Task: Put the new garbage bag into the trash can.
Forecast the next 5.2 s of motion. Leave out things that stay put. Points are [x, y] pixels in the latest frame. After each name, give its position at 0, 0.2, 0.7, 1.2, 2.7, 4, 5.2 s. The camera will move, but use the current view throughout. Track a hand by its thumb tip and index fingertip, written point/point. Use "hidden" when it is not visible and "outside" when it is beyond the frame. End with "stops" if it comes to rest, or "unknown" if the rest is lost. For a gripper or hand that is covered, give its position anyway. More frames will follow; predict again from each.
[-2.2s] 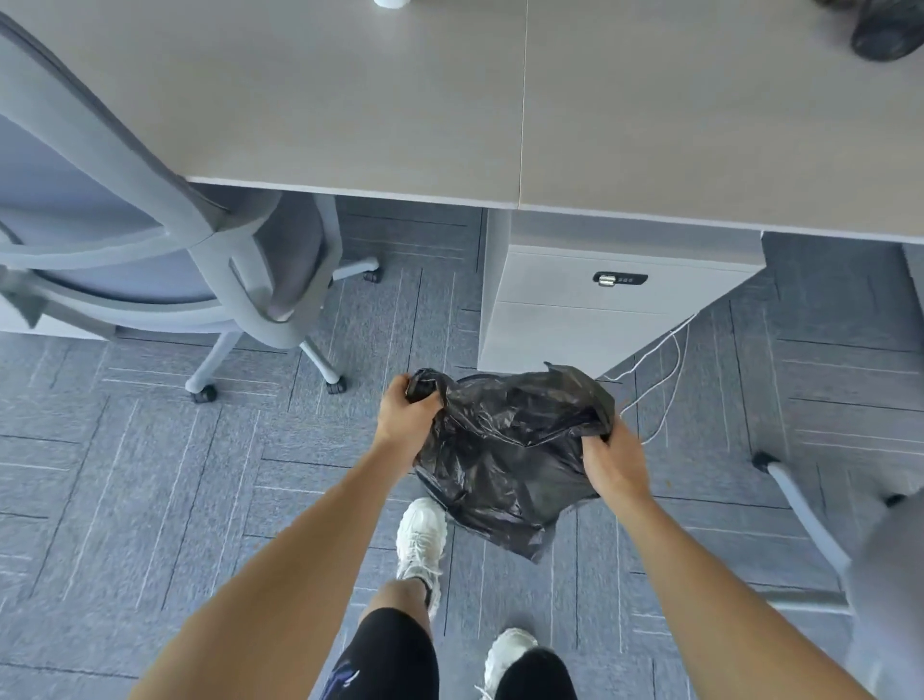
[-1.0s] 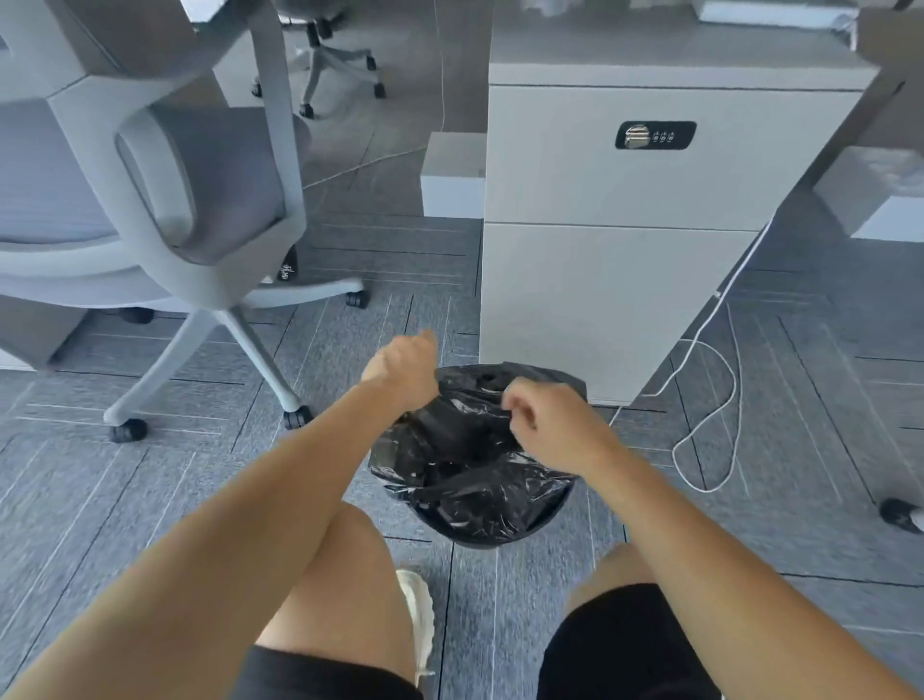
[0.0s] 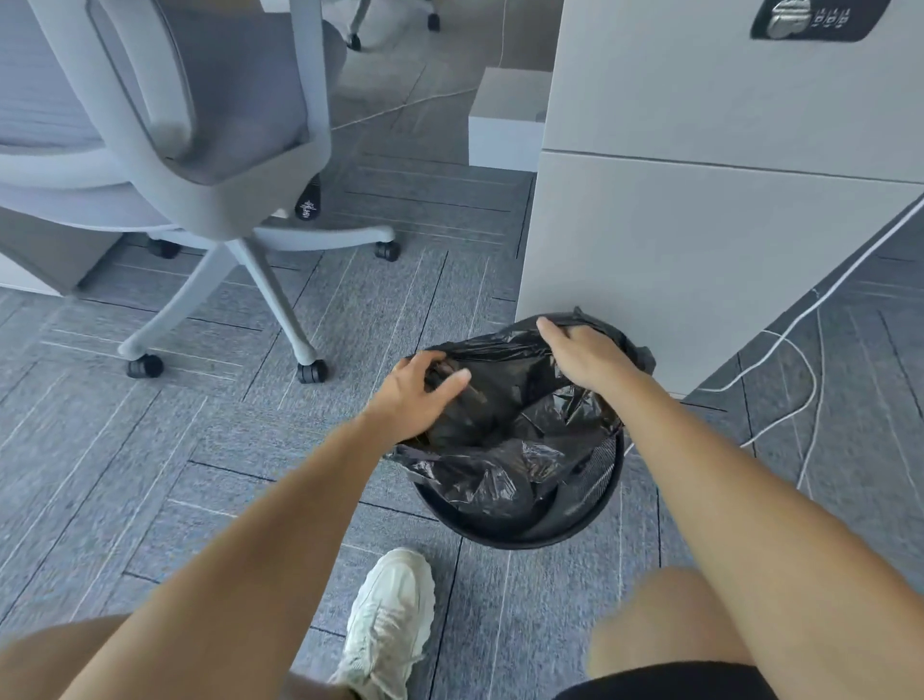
black garbage bag: [513, 419] [513, 410] [521, 412] [521, 432] [522, 457] [513, 455] [502, 449]
left hand: [475, 375]/[441, 356] [468, 364]/[441, 348] [454, 455]/[460, 393] [470, 423]/[433, 449] [476, 552]/[445, 541] [409, 425]/[406, 412] [471, 342]/[462, 334]
right hand: [540, 316]/[551, 362] [532, 314]/[555, 366] [577, 352]/[573, 372] [589, 368]/[586, 378] [600, 526]/[616, 520] [612, 419]/[614, 441] [531, 372]/[540, 347]

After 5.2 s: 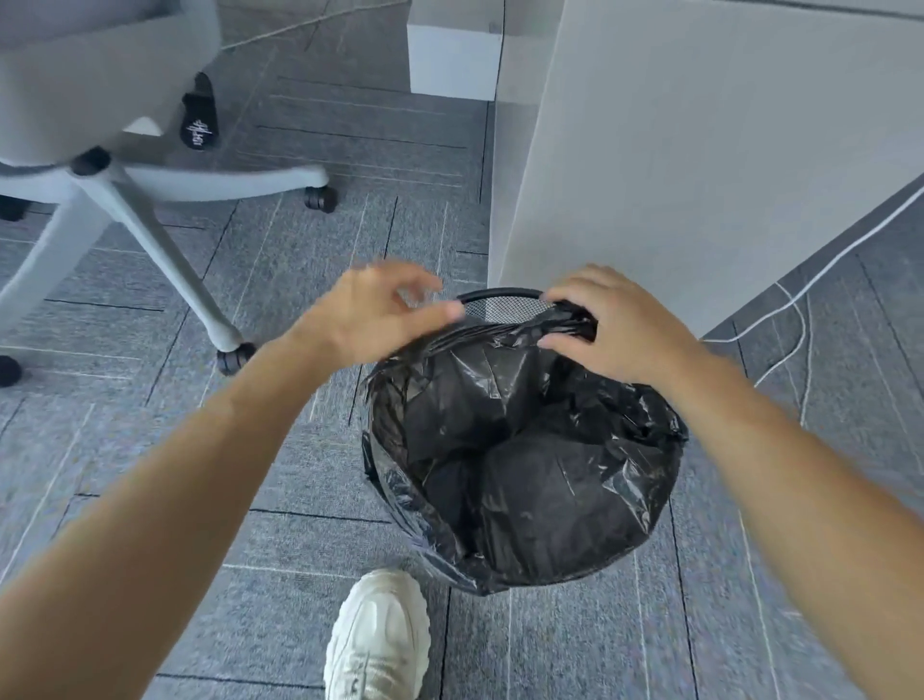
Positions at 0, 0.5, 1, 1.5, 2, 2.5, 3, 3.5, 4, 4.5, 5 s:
black garbage bag: [520, 450] [520, 435] [523, 440] [511, 441] [515, 452] [516, 452] [512, 457] [515, 449] [523, 443] [577, 414] [577, 414]
left hand: [463, 305]/[442, 295] [450, 291]/[449, 311] [424, 270]/[418, 280] [503, 331]/[529, 340] [445, 522]/[446, 483] [430, 493]/[415, 481] [465, 501]/[440, 495] [450, 507]/[442, 500] [469, 419]/[500, 398] [552, 350]/[544, 367] unknown
right hand: [540, 339]/[545, 305] [536, 286]/[546, 300] [585, 281]/[581, 289] [586, 464]/[526, 481] [556, 520]/[566, 512] [571, 495]/[569, 472] [517, 424]/[514, 407] [524, 417]/[527, 426] [548, 510]/[560, 522] [599, 390]/[617, 412] unknown

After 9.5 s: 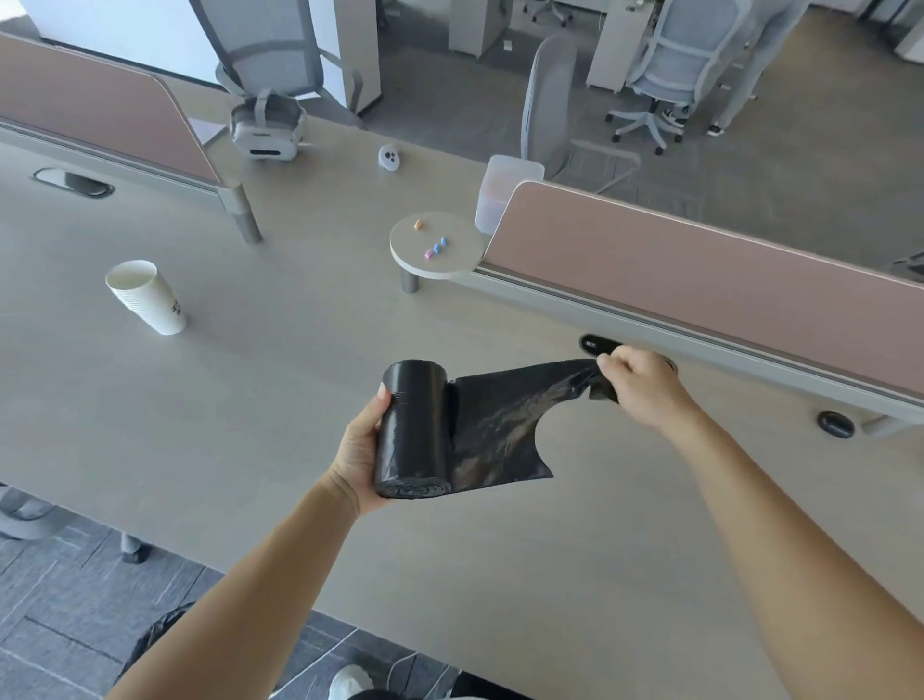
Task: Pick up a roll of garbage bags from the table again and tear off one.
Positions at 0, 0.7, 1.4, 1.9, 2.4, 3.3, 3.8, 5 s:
roll of black garbage bags: [414, 429] [425, 430] [403, 430] [413, 428] [410, 422] [397, 414] [378, 413] [370, 398]
black garbage bag: [505, 419] [511, 426] [509, 450] [491, 466] [543, 414] [539, 497] [544, 500] [552, 495]
left hand: [400, 385]/[441, 399] [406, 395]/[452, 399] [396, 417]/[434, 411] [392, 409]/[447, 405] [395, 380]/[434, 387] [390, 365]/[437, 375] [354, 366]/[428, 382] [346, 352]/[427, 350]
right hand: [601, 360]/[613, 387] [499, 357]/[521, 399] [496, 386]/[505, 354] [462, 382]/[497, 410] [564, 312]/[600, 342] [438, 349]/[458, 390] [464, 374]/[475, 386] [489, 368]/[522, 386]

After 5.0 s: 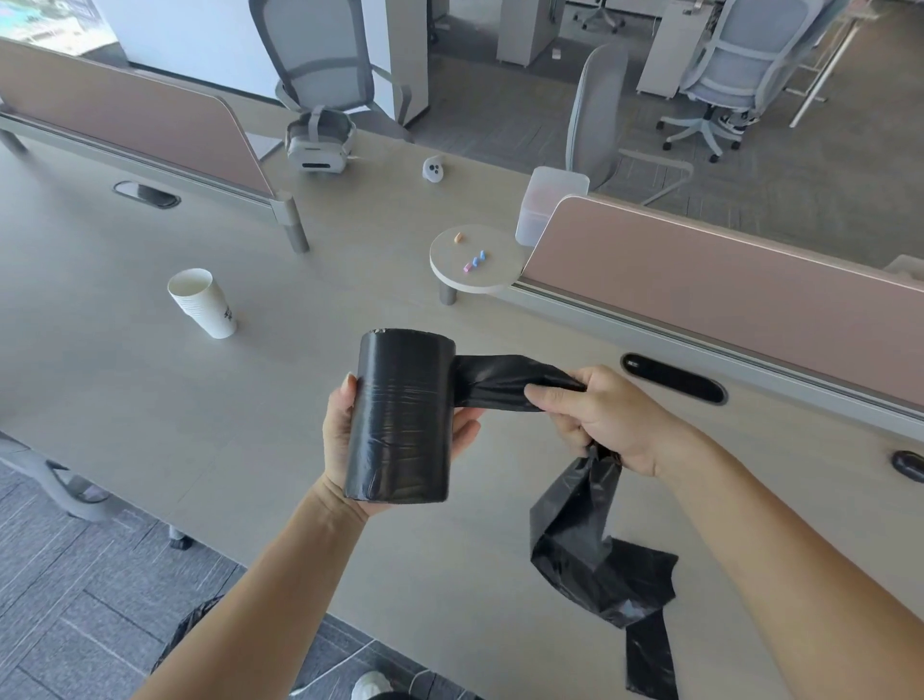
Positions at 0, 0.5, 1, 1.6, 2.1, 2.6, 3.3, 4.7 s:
roll of black garbage bags: [401, 417] [416, 391] [426, 389] [437, 379] [451, 387] [453, 386] [496, 402] [550, 398]
black garbage bag: [585, 534] [592, 532] [591, 542] [590, 540] [589, 547] [595, 545] [623, 548] [638, 549]
left hand: [380, 373]/[461, 371] [386, 354]/[449, 348] [404, 357]/[457, 356] [422, 347]/[472, 353] [446, 355]/[495, 369] [458, 363]/[493, 376] [506, 374]/[524, 399] [554, 374]/[570, 405]
right hand: [524, 394]/[557, 416] [534, 399]/[527, 412] [527, 413]/[522, 405] [513, 405]/[513, 405] [506, 433]/[530, 443] [525, 458]/[544, 464] [584, 501]/[599, 500] [576, 465]/[606, 481]

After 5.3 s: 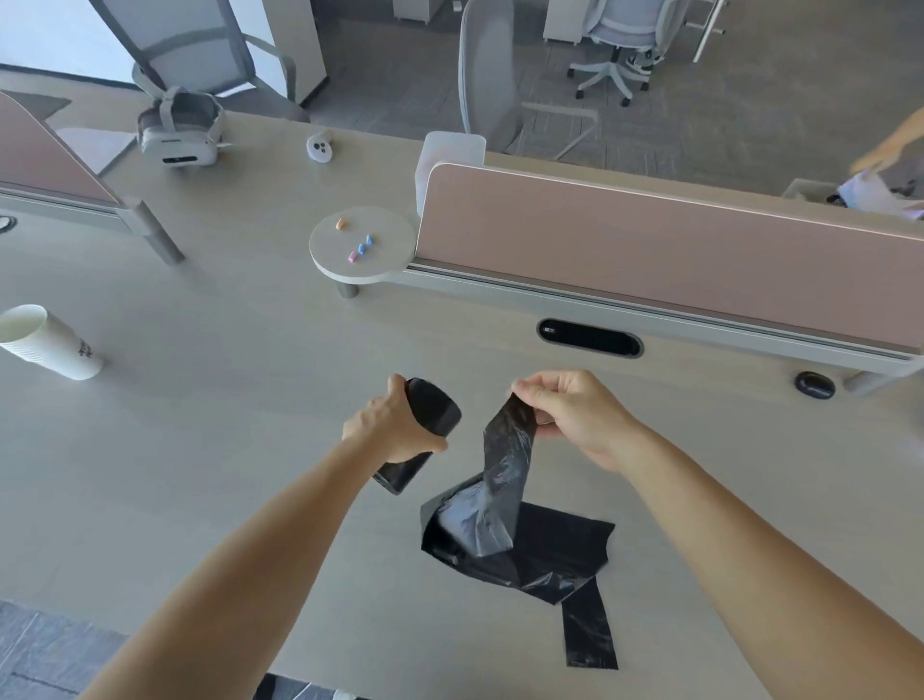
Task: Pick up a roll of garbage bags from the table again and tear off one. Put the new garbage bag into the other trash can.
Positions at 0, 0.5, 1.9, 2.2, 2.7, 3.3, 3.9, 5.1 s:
roll of black garbage bags: [419, 430] [455, 436] [408, 482] [408, 482] [408, 482] [408, 482] [408, 482] hidden
black garbage bag: [513, 531] [513, 525] [406, 552] [318, 555] outside outside hidden hidden
left hand: [447, 448]/[407, 395] [448, 447]/[436, 431] [381, 455]/[391, 458] [264, 481]/[291, 497] outside outside unknown
right hand: [511, 388]/[505, 404] [530, 399]/[527, 402] [492, 532]/[486, 495] [383, 651]/[389, 655] outside outside unknown

